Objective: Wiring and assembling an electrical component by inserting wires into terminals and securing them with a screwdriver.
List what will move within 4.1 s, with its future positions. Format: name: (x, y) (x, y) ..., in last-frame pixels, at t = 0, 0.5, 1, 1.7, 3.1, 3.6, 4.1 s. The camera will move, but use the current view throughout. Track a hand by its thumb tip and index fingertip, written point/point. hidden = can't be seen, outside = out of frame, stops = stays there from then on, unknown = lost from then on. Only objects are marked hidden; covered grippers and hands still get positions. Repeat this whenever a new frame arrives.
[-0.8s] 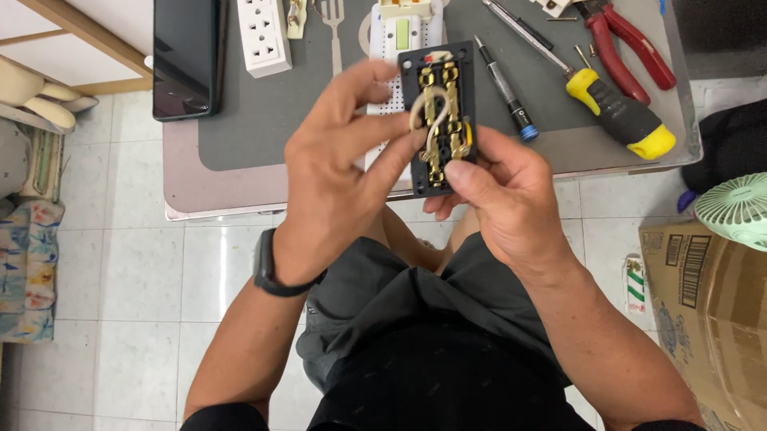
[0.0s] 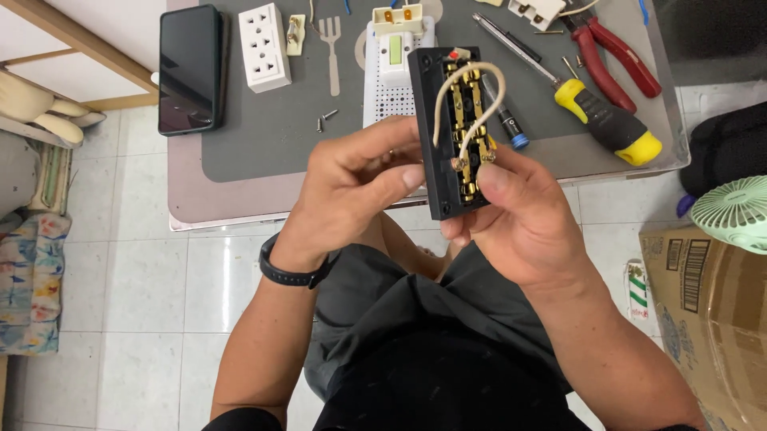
black socket block with brass terminals and wires: (453, 129) (450, 150) (474, 127) (443, 103) (444, 91) (437, 101) (433, 116)
left hand: (420, 170)/(435, 129) (371, 137)/(375, 127) (391, 161)/(389, 120) (413, 137)/(395, 138) (394, 120)/(384, 134) (367, 125)/(359, 139) (369, 128)/(355, 143)
right hand: (482, 172)/(453, 169) (484, 199)/(454, 186) (499, 184)/(470, 157) (499, 138)/(458, 152) (483, 114)/(455, 126) (461, 130)/(442, 133) (455, 143)/(436, 142)

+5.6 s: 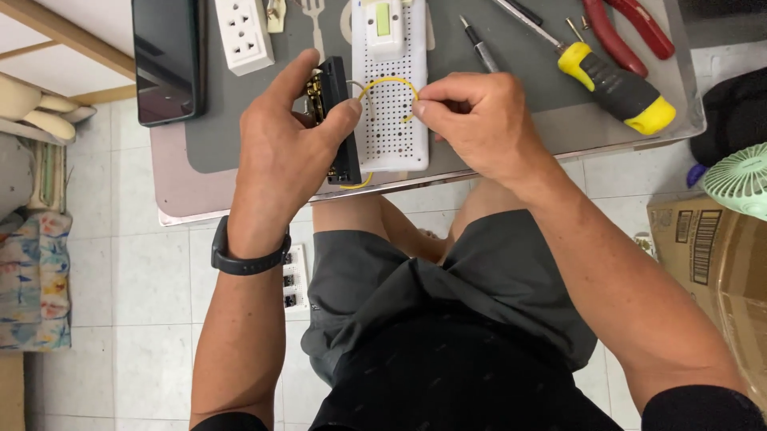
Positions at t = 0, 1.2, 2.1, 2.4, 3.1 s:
black socket block with brass terminals and wires: (334, 120) (376, 159) (332, 138) (327, 137) (321, 164)
white perforated mounting board with switch: (389, 81) (402, 68) (363, 52) (362, 54) (355, 56)
left hand: (351, 103)/(312, 54) (418, 90)/(376, 86) (368, 52)/(352, 80) (361, 50)/(331, 71) (327, 28)/(350, 57)
right hand: (421, 105)/(415, 114) (422, 124)/(427, 139) (372, 117)/(365, 105) (365, 111)/(361, 124) (358, 126)/(349, 84)

